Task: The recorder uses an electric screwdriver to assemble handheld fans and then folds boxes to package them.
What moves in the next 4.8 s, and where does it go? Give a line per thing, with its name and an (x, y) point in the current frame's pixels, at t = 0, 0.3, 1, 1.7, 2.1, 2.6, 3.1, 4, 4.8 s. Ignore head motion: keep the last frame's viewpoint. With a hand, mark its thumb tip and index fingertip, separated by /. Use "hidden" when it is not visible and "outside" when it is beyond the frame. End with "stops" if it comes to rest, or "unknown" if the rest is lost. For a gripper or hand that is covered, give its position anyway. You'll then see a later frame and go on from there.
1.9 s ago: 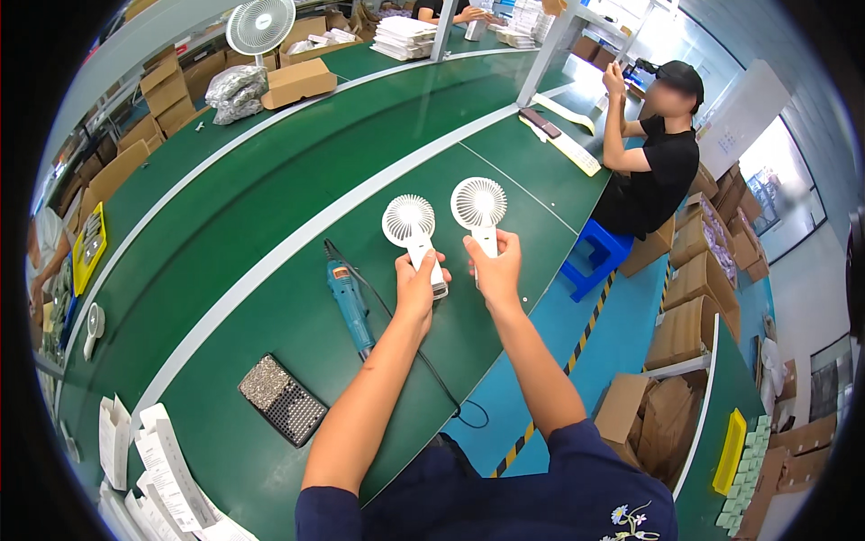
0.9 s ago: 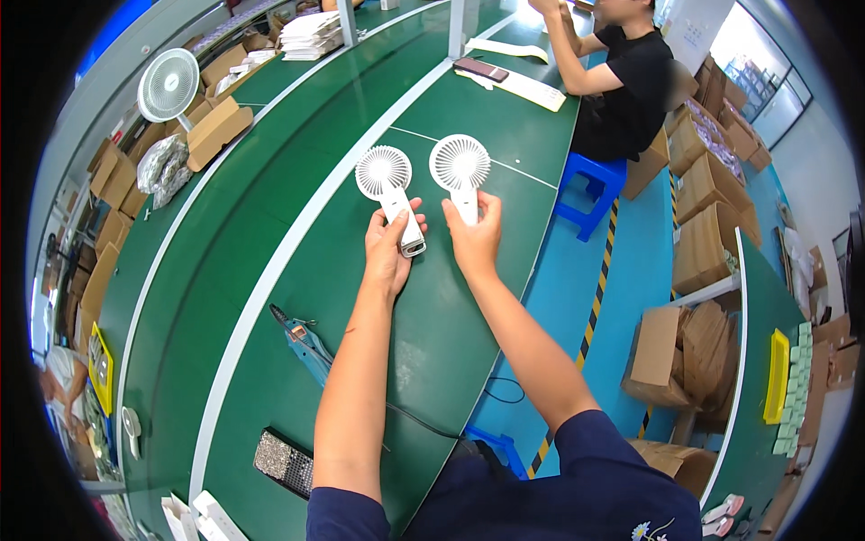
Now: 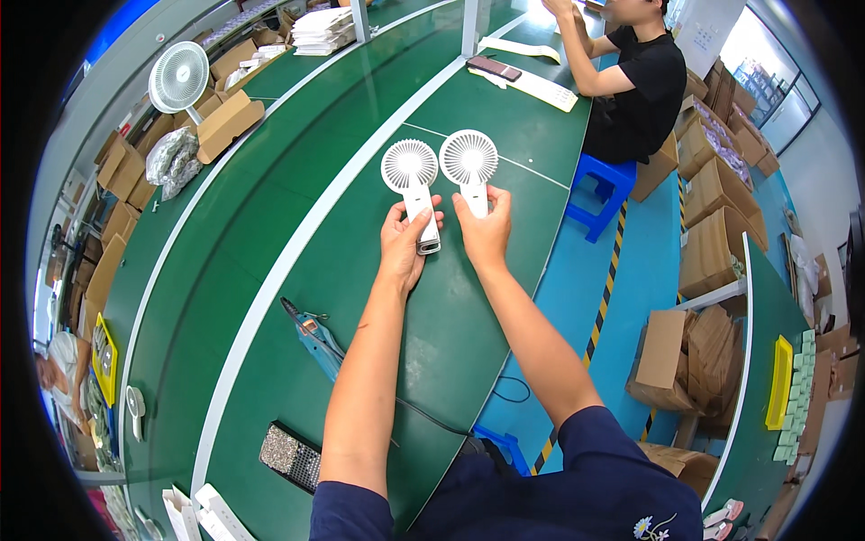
white handheld fan: (415, 189) (416, 190) (406, 189) (367, 191) stops
white handheld fan: (472, 173) (470, 175) (475, 163) (398, 179) (503, 98) (408, 186) stops
white handheld fan: (135, 410) (135, 410) (135, 410) (135, 410) (135, 410) (135, 410) (135, 410) (150, 402) (309, 511)
white printed carton: (180, 514) (180, 514) (180, 514) (180, 514) (180, 514) (180, 514) outside outside outside
left hand: (428, 207)/(420, 199) (428, 208)/(420, 201) (421, 186)/(418, 196) (384, 456)/(386, 448) outside (213, 538)/(166, 524) unknown
right hand: (457, 196)/(484, 190) (456, 196)/(482, 190) (465, 191)/(486, 175) (460, 182)/(479, 164) (524, 106)/(545, 102) (489, 117)/(503, 93) (158, 295)/(148, 281) (154, 416)/(148, 403) (289, 470)/(283, 457)

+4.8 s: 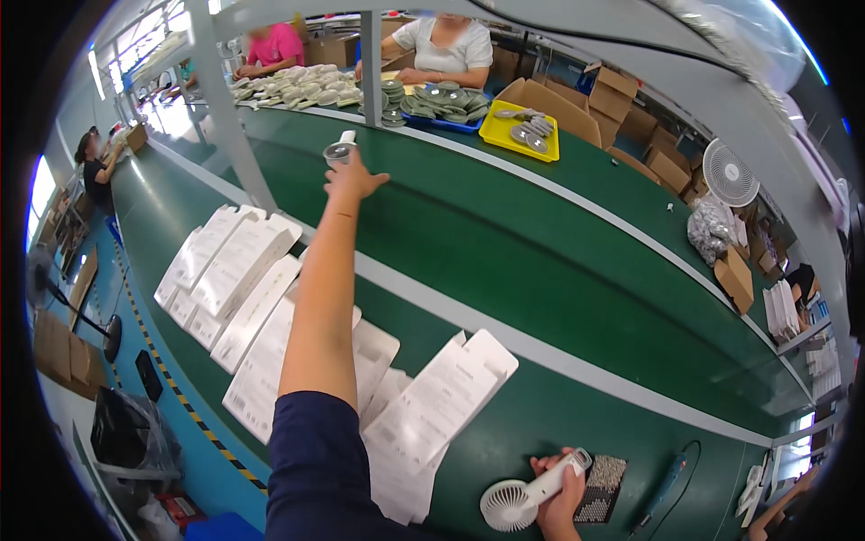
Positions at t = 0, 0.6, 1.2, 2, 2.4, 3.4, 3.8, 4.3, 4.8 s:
white handheld fan: (531, 492) (574, 462) (533, 464) (553, 486) (554, 485) (555, 496) stops
white handheld fan: (341, 150) (364, 147) (454, 175) (500, 504) (502, 518) (507, 524) (509, 509) stops
teal electric screwdriver: (665, 488) (665, 488) (665, 488) (665, 488) (665, 488) (665, 488) (671, 472) (709, 484) (710, 488)
white printed carton: (439, 399) (439, 399) (439, 399) (439, 399) (459, 416) (447, 465) stops
left hand: (386, 179)/(355, 145) (378, 171)/(367, 149) (460, 153)/(474, 159) (536, 446)/(539, 438) (554, 446)/(558, 429) (554, 511)/(578, 479) (554, 537)/(574, 498) outside/(569, 527) outside/(567, 498)
right hand: (569, 465)/(566, 449) (585, 470)/(564, 468) (584, 427)/(571, 408) (562, 438)/(568, 416) (564, 434)/(575, 408) (643, 504)/(649, 490) (654, 487)/(675, 481) (717, 479)/(716, 466) (721, 517)/(712, 461)

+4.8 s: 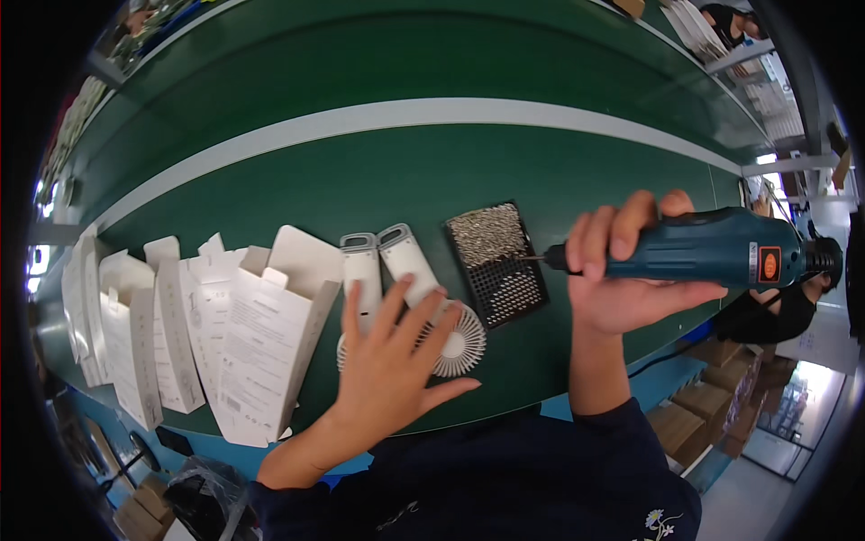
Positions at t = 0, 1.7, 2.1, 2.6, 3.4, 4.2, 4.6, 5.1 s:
teal electric screwdriver: (689, 252) (661, 282) (659, 314) (655, 320) (621, 271) (672, 290) (672, 291) (672, 309)
right hand: (729, 308)/(671, 196) (696, 336)/(640, 233) (688, 370)/(619, 264) (699, 387)/(638, 242) (666, 354)/(536, 223) (696, 353)/(646, 235) (694, 354)/(641, 239) (719, 373)/(665, 234)

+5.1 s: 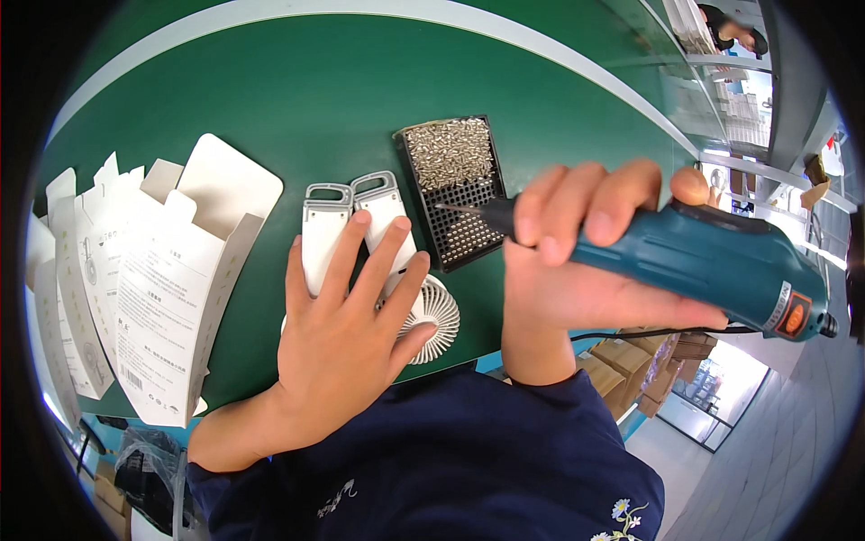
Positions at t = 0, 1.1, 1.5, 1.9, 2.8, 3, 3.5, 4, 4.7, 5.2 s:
teal electric screwdriver: (669, 257) (622, 221) (665, 226) (654, 215) (646, 239) (582, 231) (580, 223) (659, 212) (648, 203) (676, 238)
right hand: (720, 336)/(702, 166) (679, 342)/(612, 131) (696, 294)/(661, 172) (686, 274)/(644, 154) (722, 339)/(666, 102) (675, 351)/(508, 79) (661, 325)/(494, 113) (701, 290)/(667, 143) (683, 272)/(641, 141) (731, 316)/(711, 155)

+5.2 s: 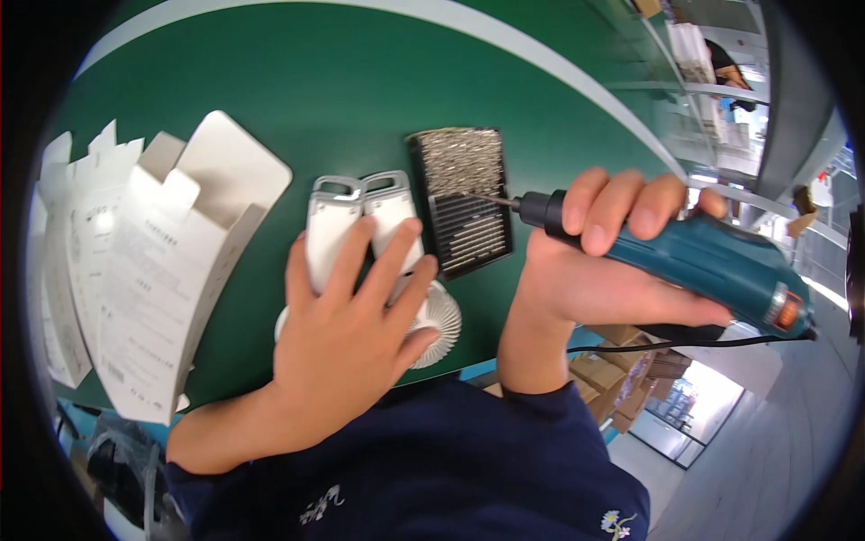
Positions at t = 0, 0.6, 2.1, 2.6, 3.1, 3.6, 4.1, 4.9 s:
white handheld fan: (327, 270) (327, 270) (327, 270) (317, 247) (289, 302) (351, 332) (335, 350) (336, 316)
teal electric screwdriver: (676, 257) (571, 214) (592, 234) (594, 186) (596, 202) stops
left hand: (424, 332)/(416, 269) (432, 326)/(408, 272) (434, 329)/(417, 270) (372, 307)/(360, 226) (306, 323)/(298, 234) (365, 339)/(379, 323) (344, 355)/(359, 339) (356, 312)/(365, 316)
right hand: (722, 330)/(715, 184) (675, 330)/(491, 21) (666, 342)/(563, 110) (624, 183)/(588, 174) (524, 273)/(534, 220) (446, 370)/(468, 359) (456, 399)/(462, 385) (459, 367)/(463, 360)

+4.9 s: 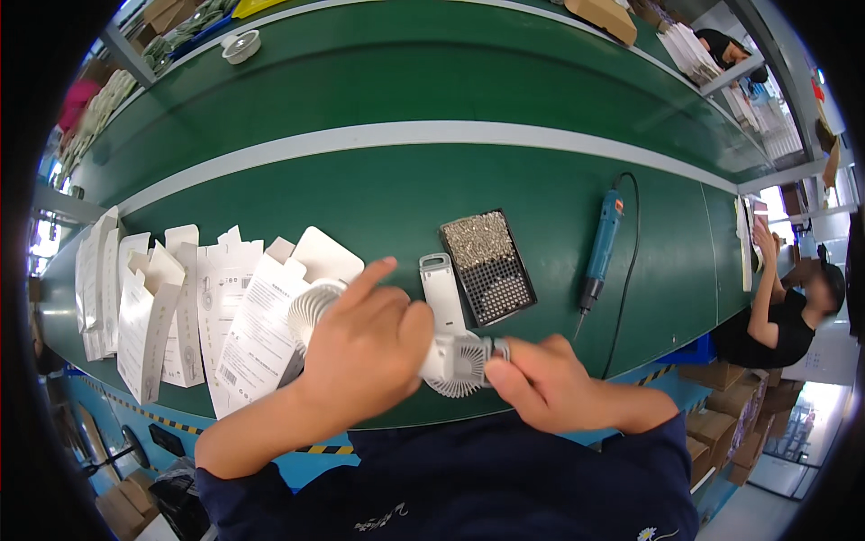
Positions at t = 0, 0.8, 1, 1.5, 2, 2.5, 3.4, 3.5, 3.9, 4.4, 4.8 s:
white handheld fan: (446, 322) (446, 322) (446, 322) (446, 322) (446, 322) (446, 322) (446, 322) (446, 322) (446, 322) (446, 322) (419, 312)
white handheld fan: (392, 338) (708, 228) (691, 247) (495, 247) (483, 240) (499, 230) (505, 227) (505, 227) (550, 220) (723, 264) (721, 230)
left hand: (410, 343)/(411, 339) (436, 309)/(386, 250) (427, 293)/(403, 242) (507, 294)/(505, 259) (498, 289)/(494, 250) (513, 282)/(503, 246) (513, 281)/(506, 247) (511, 280)/(504, 246) (516, 305)/(501, 259) (433, 308)/(396, 240) (406, 280)/(392, 256)
right hand: (480, 378)/(493, 380) (710, 287)/(689, 292) (695, 314)/(667, 320) (540, 338)/(502, 335) (526, 327)/(490, 334) (532, 328)/(491, 318) (531, 329)/(491, 326) (530, 328)/(490, 324) (580, 319)/(542, 320) (722, 290)/(714, 291) (711, 242)/(702, 241)

